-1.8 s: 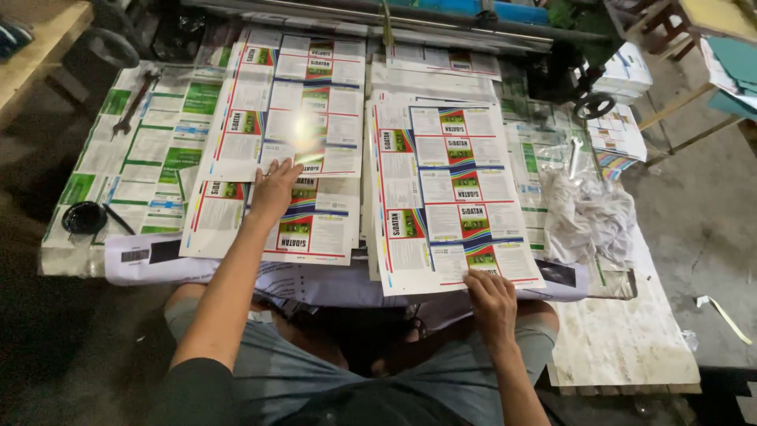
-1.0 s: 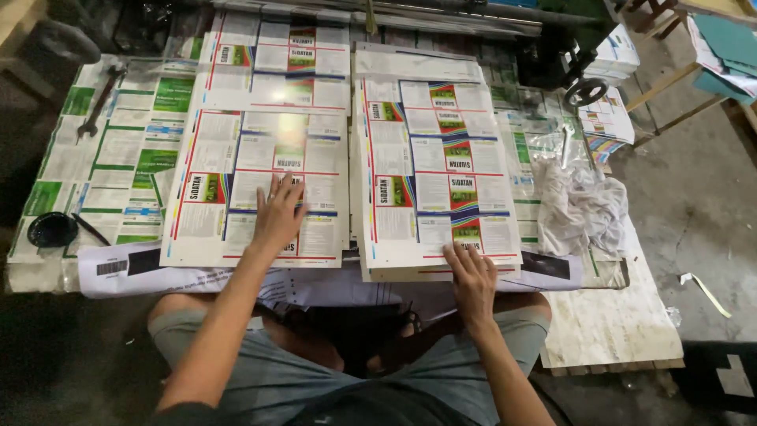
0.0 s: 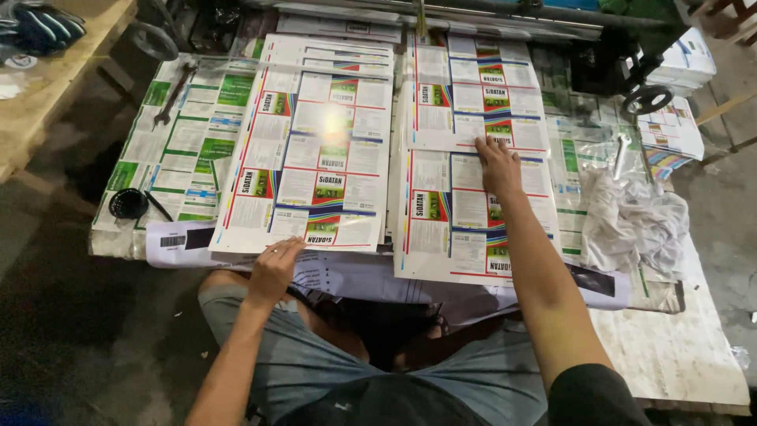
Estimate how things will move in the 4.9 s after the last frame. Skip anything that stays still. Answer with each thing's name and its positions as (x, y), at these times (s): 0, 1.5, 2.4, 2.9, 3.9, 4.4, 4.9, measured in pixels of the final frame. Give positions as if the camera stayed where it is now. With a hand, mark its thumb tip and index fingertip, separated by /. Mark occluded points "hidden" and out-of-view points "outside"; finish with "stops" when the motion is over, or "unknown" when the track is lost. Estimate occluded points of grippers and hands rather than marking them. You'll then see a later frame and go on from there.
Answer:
printed packaging sheet: (310, 154) (323, 84) (340, 35) (340, 35) hidden hidden hidden
printed packaging sheet: hidden (311, 202) (311, 202) (319, 155) (314, 122) (323, 100) (327, 65)
printed packaging sheet: (475, 207) (473, 171) (475, 147) (486, 107) (470, 66) (470, 66) hidden
printed packaging sheet: hidden hidden hidden (478, 222) (478, 222) (455, 182) (466, 152)
left hand: (293, 254)/(303, 243) (325, 159)/(336, 147) (338, 227)/(331, 201) (319, 264)/(327, 240) (315, 213)/(321, 195) (323, 174)/(328, 159) (331, 136)/(338, 122)
right hand: (479, 154)/(477, 138) (479, 276)/(480, 271) (470, 258)/(465, 232) (477, 185)/(472, 165) (474, 290)/(466, 259) (480, 271)/(481, 268) (482, 258)/(498, 256)

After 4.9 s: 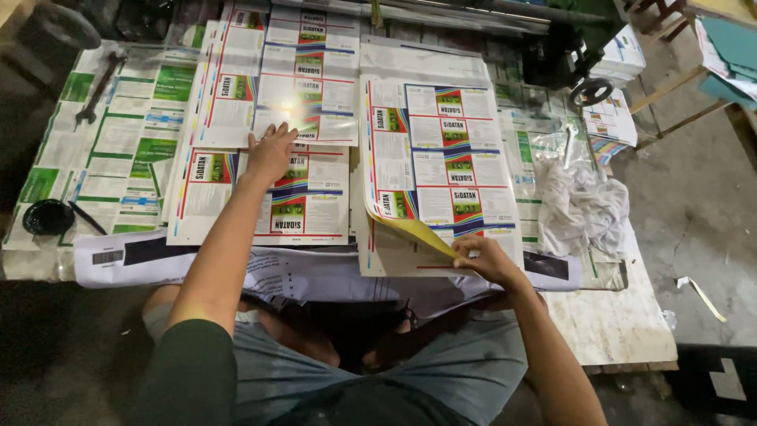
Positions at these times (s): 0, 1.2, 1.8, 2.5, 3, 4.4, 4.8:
printed packaging sheet: (282, 71) (300, 37) hidden hidden hidden hidden hidden
printed packaging sheet: (266, 189) (266, 189) (284, 172) (268, 179) (269, 135) (291, 43) (291, 43)
printed packaging sheet: hidden hidden hidden (279, 255) (279, 255) (279, 255) (272, 159)
printed packaging sheet: (440, 163) (461, 159) (465, 116) (466, 92) (466, 92) hidden hidden
printed packaging sheet: hidden (475, 279) (475, 279) (475, 279) (475, 279) (451, 163) (459, 123)
left hand: (290, 146)/(296, 130) (294, 262)/(286, 227) (281, 264)/(284, 234) (255, 241)/(259, 213) (280, 215)/(279, 193) (290, 272)/(284, 234) (278, 258)/(281, 234)
right hand: (454, 265)/(470, 261) (451, 241)/(448, 221) (445, 181)/(444, 163) (435, 273)/(445, 229) (456, 292)/(449, 274) (450, 262)/(447, 237) (456, 202)/(452, 183)

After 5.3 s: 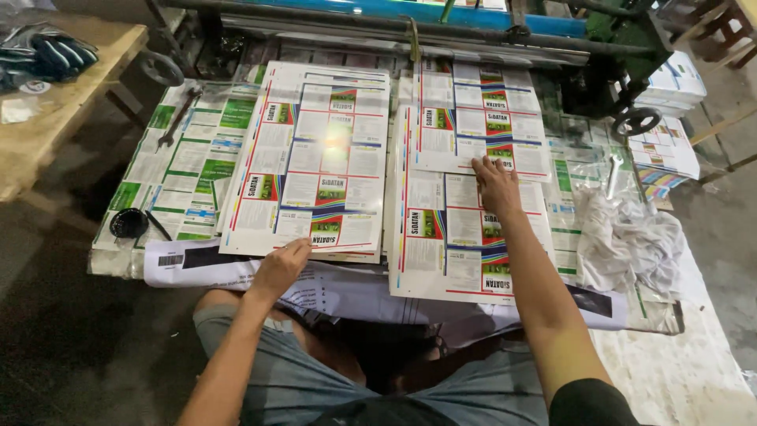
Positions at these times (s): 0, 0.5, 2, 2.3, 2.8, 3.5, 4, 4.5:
printed packaging sheet: (310, 160) (303, 169) (338, 73) (338, 73) (338, 73) hidden hidden hidden
printed packaging sheet: hidden hidden (311, 175) (311, 175) (315, 160) (304, 153) (313, 139) (321, 107)
printed packaging sheet: (479, 116) (471, 100) hidden hidden hidden hidden hidden hidden
printed packaging sheet: (471, 227) (471, 227) (482, 160) (478, 162) (475, 132) (451, 92) stops
printed packaging sheet: hidden hidden (460, 253) (460, 253) (460, 253) (460, 253) (460, 253) (446, 180)
left hand: (304, 255)/(306, 249) (302, 252)/(311, 232) (339, 178)/(336, 154) (334, 244)/(324, 217) (308, 257)/(314, 235) (301, 225)/(299, 222) (309, 224)/(322, 206) (320, 172)/(330, 159)
right hand: (478, 177)/(473, 159) (455, 295)/(461, 254) (504, 248)/(504, 229) (479, 268)/(476, 246) (477, 209)/(475, 191) (461, 221)/(466, 193) (475, 296)/(464, 274) (475, 286)/(480, 278)

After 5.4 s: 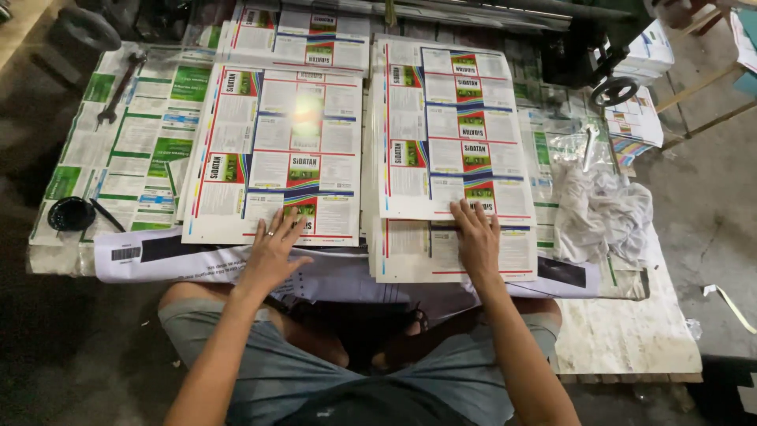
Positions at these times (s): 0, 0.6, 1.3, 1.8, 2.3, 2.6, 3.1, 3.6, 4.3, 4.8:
printed packaging sheet: (279, 151) (288, 134) (293, 154) (279, 166) (282, 161) (292, 154) (282, 147) (301, 89) (312, 42) (312, 42)
printed packaging sheet: hidden hidden hidden hidden hidden hidden (296, 185) (296, 185) (296, 185) (295, 156)
printed packaging sheet: (455, 128) (463, 88) (464, 64) (464, 64) hidden hidden hidden hidden hidden hidden
printed packaging sheet: (452, 248) (452, 248) (452, 248) (469, 213) (464, 211) (468, 201) (465, 180) (471, 168) (469, 141) (470, 92)
left hand: (311, 260)/(305, 217) (290, 245)/(298, 228) (285, 240)/(284, 236) (282, 242)/(265, 234) (289, 242)/(297, 217) (297, 223)/(304, 199) (288, 221)/(300, 202) (306, 163)/(315, 148) (313, 219)/(299, 184) (272, 253)/(286, 222)
right hand: (457, 227)/(454, 202) (461, 160)/(457, 142) (456, 285)/(454, 249) (470, 273)/(469, 272) (469, 274)/(470, 270) (475, 261)/(474, 255) (473, 263)/(462, 242) (471, 269)/(464, 248) (462, 244)/(457, 220) (464, 170)/(458, 152)

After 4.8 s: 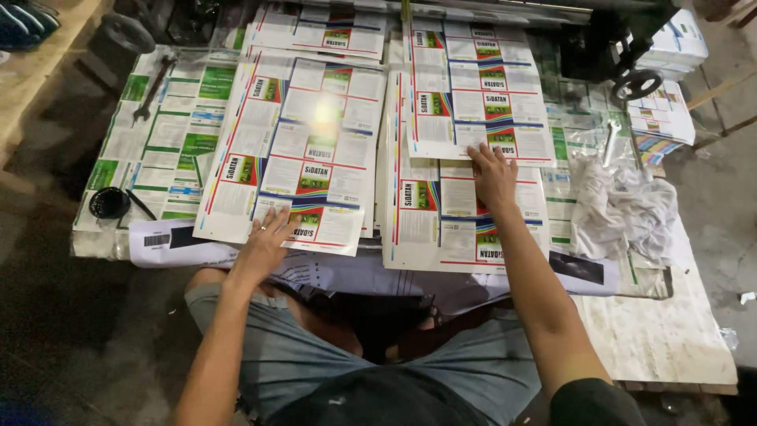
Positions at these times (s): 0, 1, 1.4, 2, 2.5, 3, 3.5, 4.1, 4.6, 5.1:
printed packaging sheet: (298, 148) (287, 137) (294, 117) (305, 78) (307, 37) (307, 37) (307, 37) hidden hidden hidden
printed packaging sheet: hidden (273, 172) (273, 172) (273, 172) (273, 172) (273, 172) (276, 153) (365, 152) (295, 163) (278, 160)
printed packaging sheet: (475, 85) (470, 52) (470, 52) hidden hidden hidden hidden hidden hidden hidden
printed packaging sheet: (467, 207) (467, 207) (453, 199) (458, 173) (479, 149) (464, 118) (464, 89) (477, 62) (477, 62) hidden
printed packaging sheet: hidden hidden hidden hidden (446, 234) (446, 234) (446, 234) (446, 234) (486, 223) (444, 234)
left hand: (285, 245)/(298, 216) (303, 211)/(308, 191) (310, 185)/(315, 170) (315, 155)/(320, 140) (329, 152)/(325, 123) (303, 240)/(303, 212) (295, 245)/(297, 223) (293, 212)/(291, 209) (273, 176)/(270, 174) (289, 224)/(305, 209)
right hand: (475, 165)/(469, 147) (467, 276)/(459, 248) (475, 266)/(472, 264) (477, 264)/(473, 251) (490, 225)/(490, 209) (471, 206)/(466, 187) (465, 162)/(460, 145) (462, 285)/(459, 237) (474, 279)/(468, 271) (468, 281)/(467, 269)

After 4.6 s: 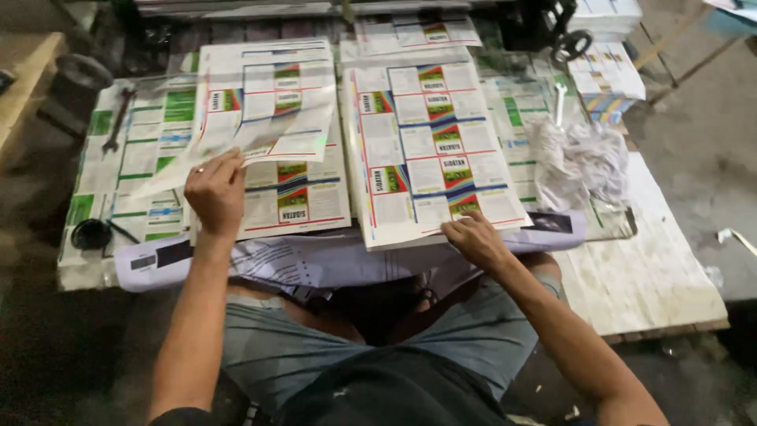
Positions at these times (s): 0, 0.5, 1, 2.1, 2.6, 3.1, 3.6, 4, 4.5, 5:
printed packaging sheet: (254, 116) (244, 131) (248, 82) (257, 25) (257, 25) hidden hidden hidden hidden hidden
printed packaging sheet: (272, 195) (272, 195) (272, 195) (272, 195) (246, 124) (251, 128) (254, 126) (257, 100) (266, 72) (267, 48)
printed packaging sheet: (428, 144) (392, 156) (393, 127) (401, 100) (402, 61) (387, 29) (387, 29) (387, 29) hidden hidden
printed packaging sheet: hidden hidden hidden (390, 180) (390, 180) (390, 180) (390, 180) (385, 138) (388, 111) (370, 84)
left hand: (248, 166)/(245, 164) (272, 215)/(285, 199) (277, 165)/(287, 150) (288, 231)/(280, 200) (279, 223)/(278, 203) (274, 219)/(277, 203) (280, 213)/(281, 195) (276, 183)/(282, 163) (279, 148)/(286, 129) (299, 194)/(286, 169)
right hand: (453, 236)/(446, 230) (447, 238)/(444, 227) (451, 234)/(443, 216) (441, 197)/(432, 175) (430, 139)/(423, 122) (408, 182)/(408, 151) (436, 242)/(429, 214) (444, 225)/(443, 222) (442, 232)/(446, 220) (449, 199)/(446, 184)

